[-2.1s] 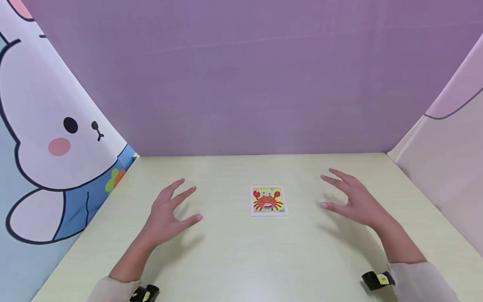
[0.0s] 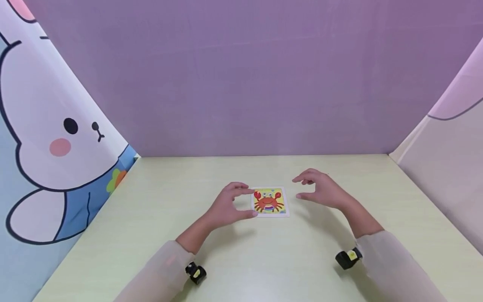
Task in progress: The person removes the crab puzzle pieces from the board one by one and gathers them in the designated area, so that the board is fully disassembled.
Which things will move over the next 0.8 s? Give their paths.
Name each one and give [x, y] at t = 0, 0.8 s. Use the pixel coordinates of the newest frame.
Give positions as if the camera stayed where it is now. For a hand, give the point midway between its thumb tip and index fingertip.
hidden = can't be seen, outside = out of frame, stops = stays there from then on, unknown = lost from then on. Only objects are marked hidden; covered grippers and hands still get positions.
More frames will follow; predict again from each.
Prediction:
left hand: [254, 203] [265, 198]
right hand: [294, 190] [284, 188]

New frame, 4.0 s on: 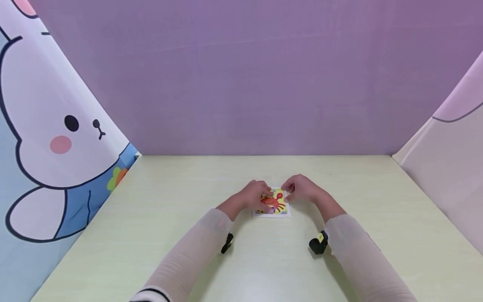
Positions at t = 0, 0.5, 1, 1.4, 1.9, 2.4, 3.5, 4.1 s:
puzzle piece with red crab claw: [280, 194] [280, 194] [279, 193] [279, 192] [285, 191] [294, 187] [307, 179] [308, 179]
right hand: [282, 195] [282, 196] [284, 195] [282, 191] [287, 190] [296, 186] [309, 179] [310, 179]

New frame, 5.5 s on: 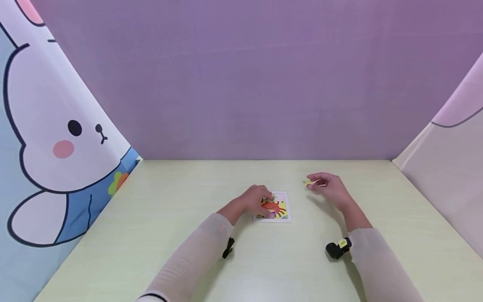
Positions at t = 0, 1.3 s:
right hand: [307, 183] [285, 199]

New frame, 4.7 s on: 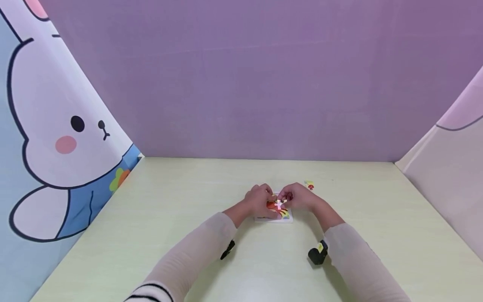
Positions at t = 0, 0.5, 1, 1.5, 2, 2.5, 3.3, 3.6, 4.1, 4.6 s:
puzzle piece with crab body side: [283, 204] [283, 207] [283, 207] [283, 207] [283, 206] [283, 207] [282, 206] [283, 206] [287, 203] [296, 200]
right hand: [280, 204] [281, 205] [281, 202] [280, 201] [280, 201] [279, 201] [281, 201] [280, 201] [285, 200] [293, 198]

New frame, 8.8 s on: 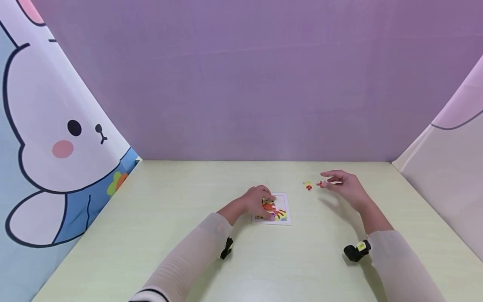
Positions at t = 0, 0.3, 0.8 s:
right hand: [322, 180] [316, 182] [307, 189]

